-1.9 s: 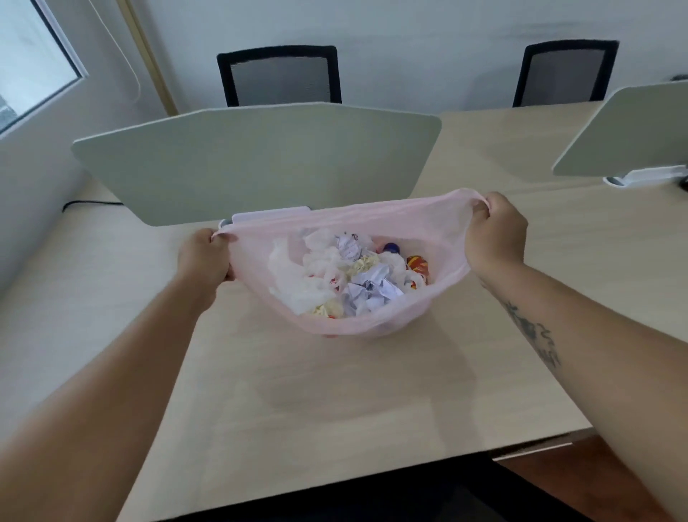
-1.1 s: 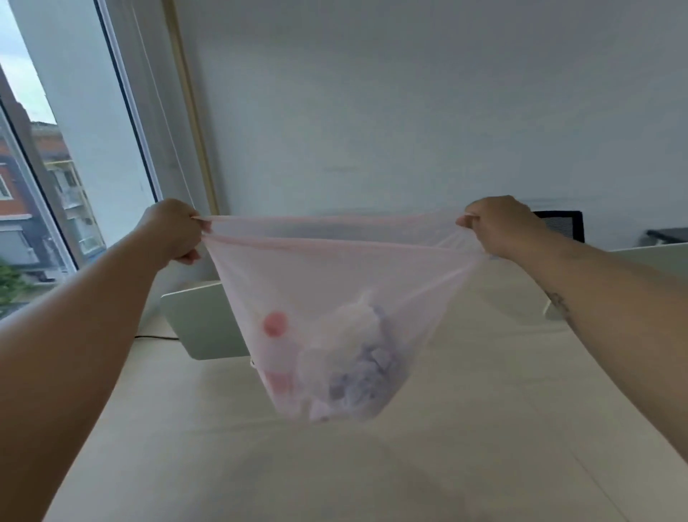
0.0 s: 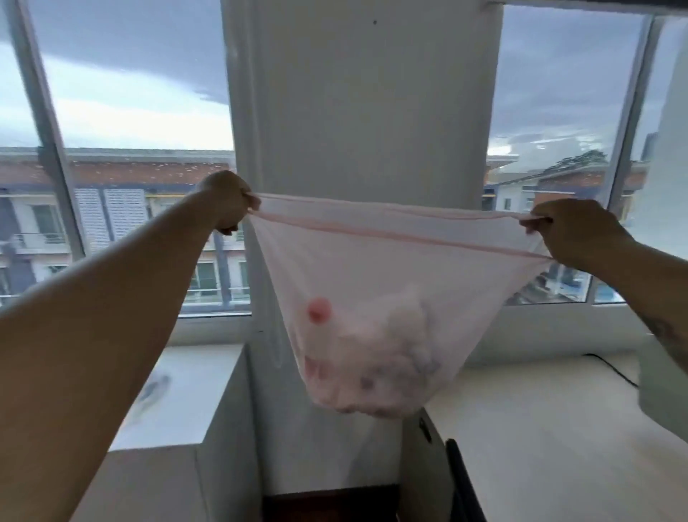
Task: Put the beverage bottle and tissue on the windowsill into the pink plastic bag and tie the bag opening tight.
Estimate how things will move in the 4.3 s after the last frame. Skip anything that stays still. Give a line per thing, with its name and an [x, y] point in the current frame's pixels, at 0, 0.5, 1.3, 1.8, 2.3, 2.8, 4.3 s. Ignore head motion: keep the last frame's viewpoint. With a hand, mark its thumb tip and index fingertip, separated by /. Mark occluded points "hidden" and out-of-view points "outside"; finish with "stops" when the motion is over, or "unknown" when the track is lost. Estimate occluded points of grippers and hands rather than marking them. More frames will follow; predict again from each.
pink plastic bag: [382, 301] [11, 308] outside outside outside outside outside
Coca-Cola bottle with red label: hidden hidden [79, 377] [79, 377] [78, 373] outside hidden
clear bottle with blue cap: hidden hidden [81, 349] [81, 349] [85, 349] outside outside
crumpled white tissue: hidden hidden hidden [98, 353] [98, 353] hidden [102, 377]
left hand: [250, 201]/[258, 209] outside outside outside outside outside outside
right hand: [534, 222]/[523, 236] [162, 225]/[157, 237] [46, 318]/[61, 315] [62, 360]/[93, 337] [63, 379]/[114, 373] outside [125, 388]/[140, 373]

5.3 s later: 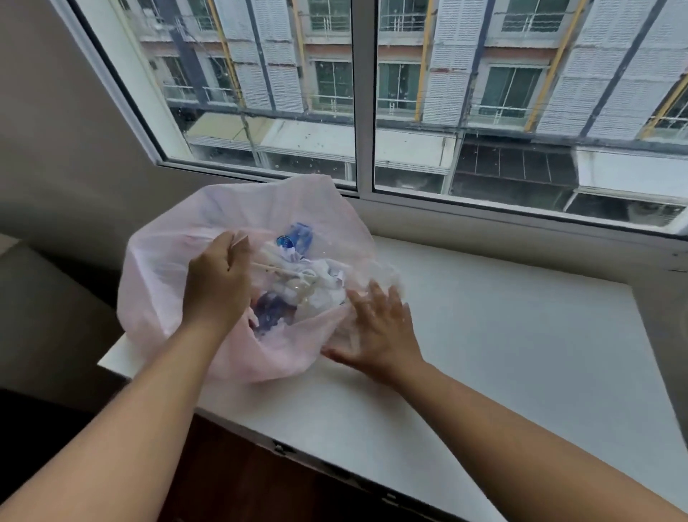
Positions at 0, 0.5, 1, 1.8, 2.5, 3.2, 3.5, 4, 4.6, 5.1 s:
pink plastic bag: [247, 274] [283, 266] [297, 275] [270, 267] [254, 292] [284, 290] [267, 296] [256, 295] [325, 147] [512, 233]
crumpled white tissue: [382, 282] [409, 286] [432, 265] [238, 225] hidden hidden hidden hidden hidden hidden
left hand: [241, 234]/[250, 252] [205, 218]/[216, 249] [197, 219]/[205, 250] [169, 199]/[181, 223] [129, 228]/[145, 242] [184, 232]/[189, 258] [198, 220]/[211, 240] [190, 216]/[179, 215] outside/[188, 18] [349, 106]/[383, 107]
right hand: [327, 349]/[350, 293] [412, 294]/[414, 276] [421, 279]/[433, 266] [240, 289]/[210, 264] [349, 298]/[356, 307] [402, 245]/[396, 253] [320, 251]/[318, 234] [389, 263]/[382, 263] outside outside

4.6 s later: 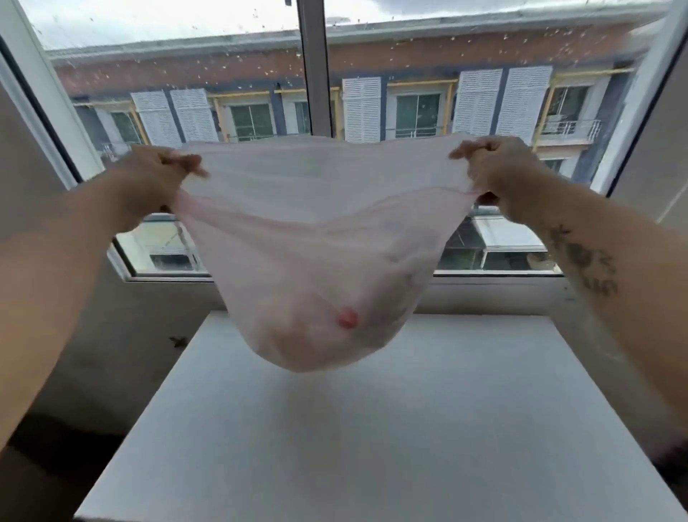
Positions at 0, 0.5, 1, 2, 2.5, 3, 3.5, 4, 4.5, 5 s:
pink plastic bag: [323, 248] [467, 288] [451, 293] [411, 302] [406, 305] [409, 301] [405, 301] [414, 299] [425, 294] [429, 294]
left hand: [204, 153]/[213, 173] [341, 220]/[361, 217] [331, 241]/[349, 250] [319, 218]/[335, 231] [328, 234]/[334, 234] [322, 234]/[342, 241] [345, 232]/[360, 247] [342, 225]/[345, 241] [355, 231]/[383, 235] [371, 228]/[390, 229]
right hand: [462, 143]/[448, 153] [582, 181]/[557, 186] [560, 204]/[546, 229] [521, 221]/[507, 237] [480, 246]/[467, 251] [474, 231]/[467, 235] [492, 236]/[472, 254] [492, 249]/[480, 239] [505, 223]/[486, 225] [475, 212]/[458, 209]

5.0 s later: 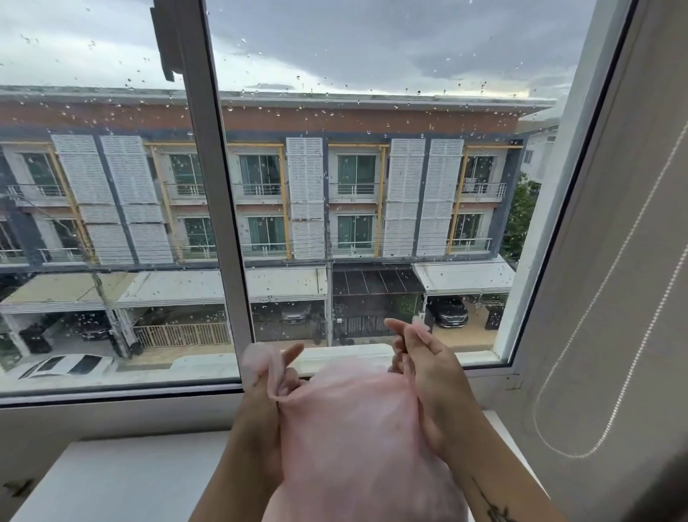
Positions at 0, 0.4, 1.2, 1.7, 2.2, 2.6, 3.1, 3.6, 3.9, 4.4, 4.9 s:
pink plastic bag: [355, 443] [354, 438] [362, 462] [368, 470] [369, 481] [363, 491] [366, 495] [367, 495] [362, 493] [362, 488] [354, 484]
left hand: [280, 348]/[306, 344] [283, 344]/[306, 343] [301, 349]/[340, 347] [312, 350]/[316, 359] [319, 344]/[329, 346] [349, 361]/[349, 342] [354, 352]/[349, 363] [338, 346]/[338, 364] [327, 343]/[324, 364] [340, 344]/[338, 355] [357, 364]/[332, 344]
right hand: [405, 326]/[385, 321] [435, 319]/[416, 328] [416, 323]/[375, 325] [382, 337]/[377, 340] [395, 342]/[374, 336] [363, 340]/[374, 345] [359, 355]/[362, 355] [371, 341]/[378, 352] [361, 354]/[368, 354] [368, 370]/[382, 372] [355, 370]/[355, 370]

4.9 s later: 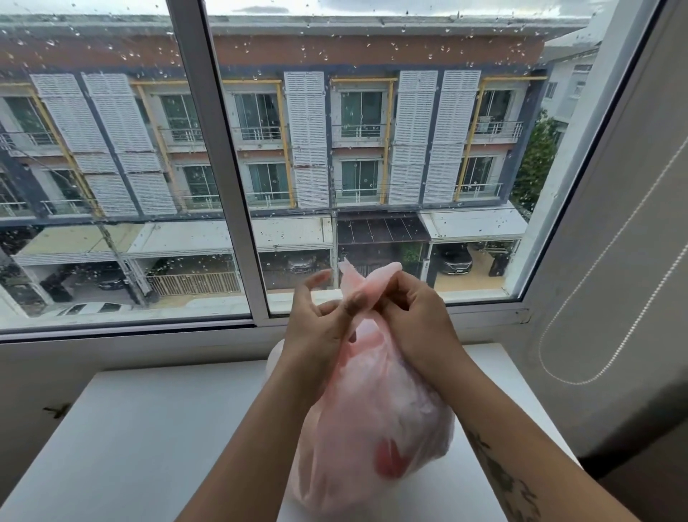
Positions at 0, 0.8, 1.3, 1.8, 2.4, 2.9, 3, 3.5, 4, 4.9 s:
pink plastic bag: [368, 404] [368, 402] [359, 409] [358, 405] [354, 384] [348, 403] [350, 404] [355, 410] [332, 412] outside
left hand: [370, 294]/[343, 276] [366, 287]/[356, 294] [357, 286]/[349, 295] [353, 281]/[347, 293] [284, 288]/[296, 296] [301, 316]/[311, 324] [308, 328]/[289, 325] [334, 352]/[290, 331] [291, 359]/[274, 325] outside
right hand: [368, 300]/[368, 299] [361, 302]/[357, 324] [362, 336]/[376, 306] [366, 313]/[370, 312] [431, 310]/[438, 312] [320, 352]/[337, 287] [328, 358]/[333, 306] [371, 370]/[382, 365] [364, 371]/[380, 374] unknown

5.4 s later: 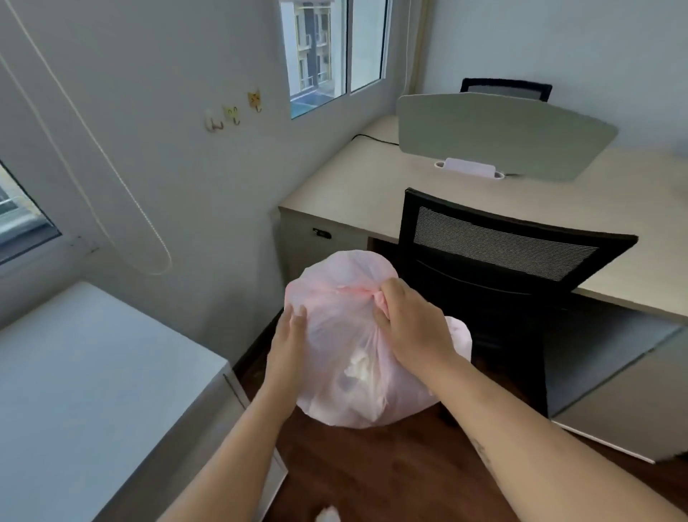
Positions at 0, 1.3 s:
pink plastic bag: [360, 342] [320, 325]
left hand: [299, 303]/[294, 299] [322, 338]/[321, 338]
right hand: [376, 300]/[387, 304] [324, 320]/[325, 320]

